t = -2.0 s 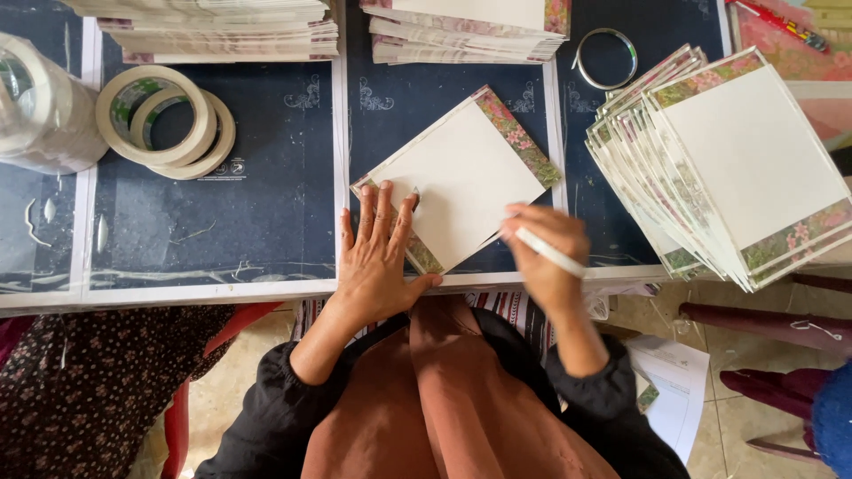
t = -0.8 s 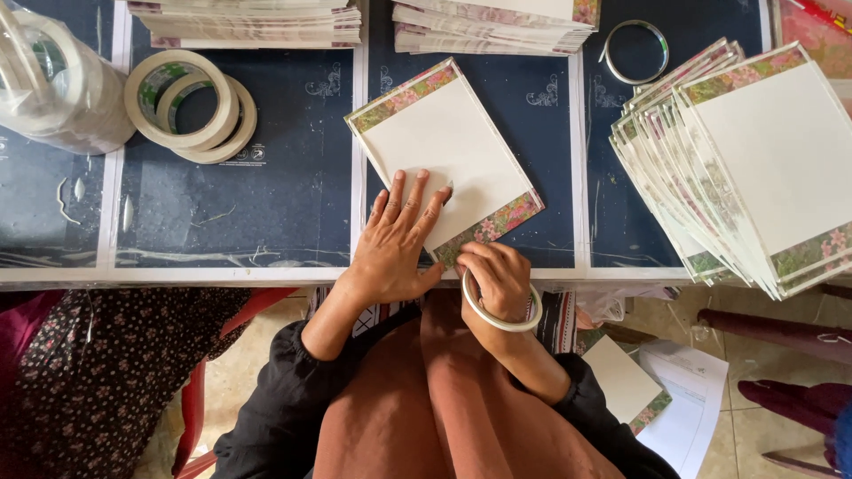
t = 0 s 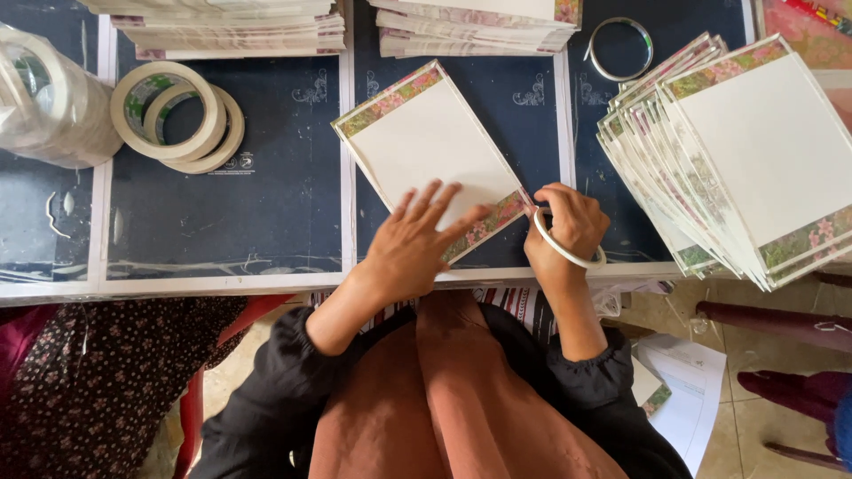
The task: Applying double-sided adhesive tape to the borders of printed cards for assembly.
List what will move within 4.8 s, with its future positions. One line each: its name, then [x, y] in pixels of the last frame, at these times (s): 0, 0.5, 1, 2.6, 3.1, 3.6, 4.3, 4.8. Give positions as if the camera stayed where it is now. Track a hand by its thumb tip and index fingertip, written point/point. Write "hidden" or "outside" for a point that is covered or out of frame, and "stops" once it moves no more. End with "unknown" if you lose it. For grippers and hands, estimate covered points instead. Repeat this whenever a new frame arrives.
white card with floral borders: [434, 162] [433, 167] [444, 170] outside [774, 161] [753, 154] [807, 141] [802, 117]
white card with floral borders: hidden hidden outside outside outside [492, 133] [495, 184] [495, 170]
thin roll of double-sided tape: [568, 241] [558, 278] [528, 309] outside outside outside [663, 230] [657, 256]
fanned stack of taped floral cards: [729, 162] [729, 162] [729, 162] [729, 162] [729, 162] [741, 157] [787, 146] [760, 130]
left hand: [448, 270]/[479, 207] [504, 234]/[527, 199] [402, 160]/[386, 102] [407, 5]/outside outside [439, 207]/[484, 196] [451, 258]/[476, 235] [475, 238]/[493, 206]
right hand: [531, 209]/[534, 201] [521, 227]/[520, 228] [467, 279]/[494, 257] outside outside outside [610, 204]/[647, 157] [604, 205]/[627, 185]

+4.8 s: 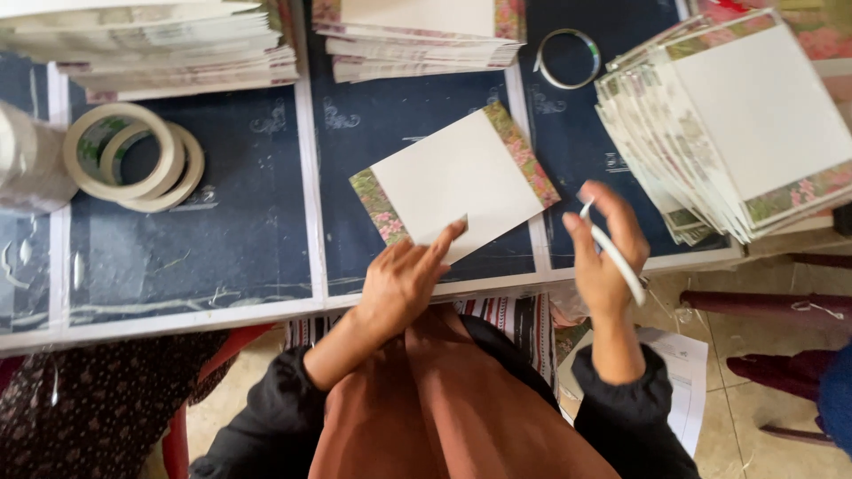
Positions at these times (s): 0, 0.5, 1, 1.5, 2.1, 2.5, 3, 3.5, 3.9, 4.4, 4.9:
white card with floral borders: [454, 189] [454, 190] [453, 191] [450, 190] [412, 175] [417, 174] [411, 183] [410, 182] [408, 183] [452, 196] [450, 194]
thin roll of double-sided tape: [616, 263] [474, 313] [539, 290] [605, 214] [512, 311] [500, 315] [501, 315] [517, 280] [552, 225] [478, 333] [479, 323]
left hand: [439, 258]/[453, 225] [412, 265]/[407, 202] [416, 290]/[411, 201] [422, 290]/[417, 206] [472, 317]/[475, 255] [364, 219]/[339, 157] [436, 288]/[427, 212] [448, 283]/[426, 211] [444, 284]/[435, 222] [421, 278]/[422, 221] [439, 293]/[415, 220]
right hand: [562, 216]/[582, 195] [423, 286]/[415, 282] [483, 256]/[486, 246] [548, 186]/[555, 185] [470, 263]/[476, 259] [442, 280]/[455, 275] [453, 279]/[456, 275] [474, 245]/[475, 240] [508, 201]/[507, 193] [424, 304]/[436, 292] [441, 279]/[438, 279]

